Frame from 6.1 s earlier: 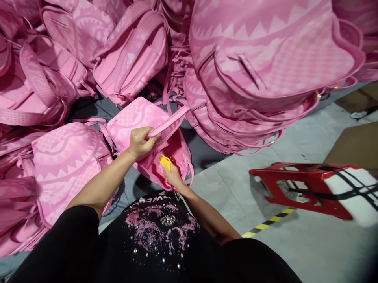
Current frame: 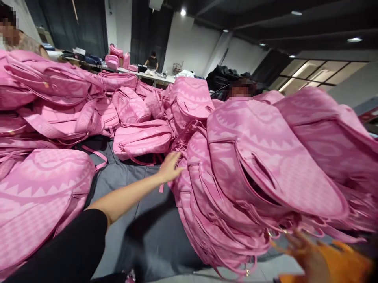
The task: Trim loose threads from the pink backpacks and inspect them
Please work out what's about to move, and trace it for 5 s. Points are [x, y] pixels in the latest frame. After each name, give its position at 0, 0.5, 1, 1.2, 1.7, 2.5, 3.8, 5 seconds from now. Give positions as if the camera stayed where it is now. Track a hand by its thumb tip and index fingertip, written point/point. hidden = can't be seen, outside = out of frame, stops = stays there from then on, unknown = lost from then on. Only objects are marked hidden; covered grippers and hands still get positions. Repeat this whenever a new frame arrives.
yellow air blow gun: hidden hidden [191, 235] [173, 247] [150, 199] [134, 199] hidden hidden
pink patterned backpack: [144, 139] [141, 138] [133, 196] [129, 198] [122, 196] hidden [123, 196] [118, 192]
left hand: [181, 167]/[179, 152] [137, 154]/[141, 144] [109, 183]/[118, 184] [115, 183]/[117, 175] [100, 208]/[110, 208] unknown

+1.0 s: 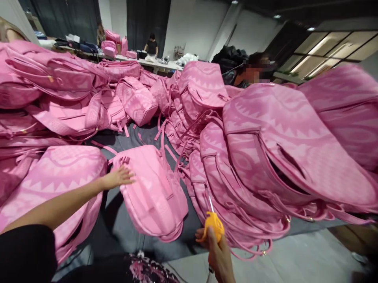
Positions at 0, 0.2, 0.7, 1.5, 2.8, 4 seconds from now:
yellow air blow gun: [213, 226] [195, 236] [169, 192] [154, 192] hidden hidden
pink patterned backpack: [151, 189] [146, 191] [142, 191] hidden [144, 192] [134, 187]
left hand: [126, 177]/[134, 178] [132, 177]/[132, 169] [123, 202]/[131, 201] unknown
right hand: [208, 225]/[200, 228] [192, 239]/[192, 235] [163, 186]/[165, 186] [150, 186]/[156, 188] unknown

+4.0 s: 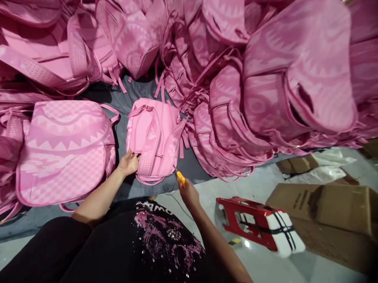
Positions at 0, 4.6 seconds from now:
pink patterned backpack: [154, 140] [163, 155]
left hand: [132, 149]/[143, 151] [168, 148]/[164, 152]

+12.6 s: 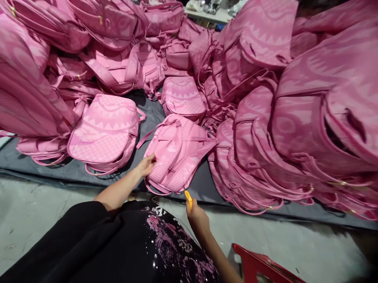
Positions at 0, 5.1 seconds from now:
yellow air blow gun: [188, 199] [189, 212]
left hand: [154, 153]/[156, 156] [177, 141]/[169, 147]
right hand: [186, 202]/[188, 202] [186, 211]/[194, 218]

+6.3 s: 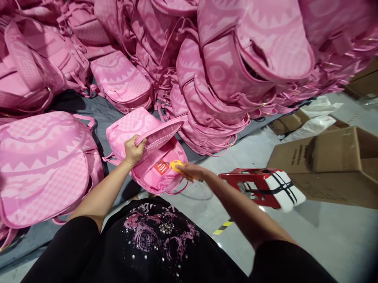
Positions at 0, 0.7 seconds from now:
yellow air blow gun: [177, 166] [194, 162]
right hand: [173, 167]/[180, 170] [193, 158]/[196, 169]

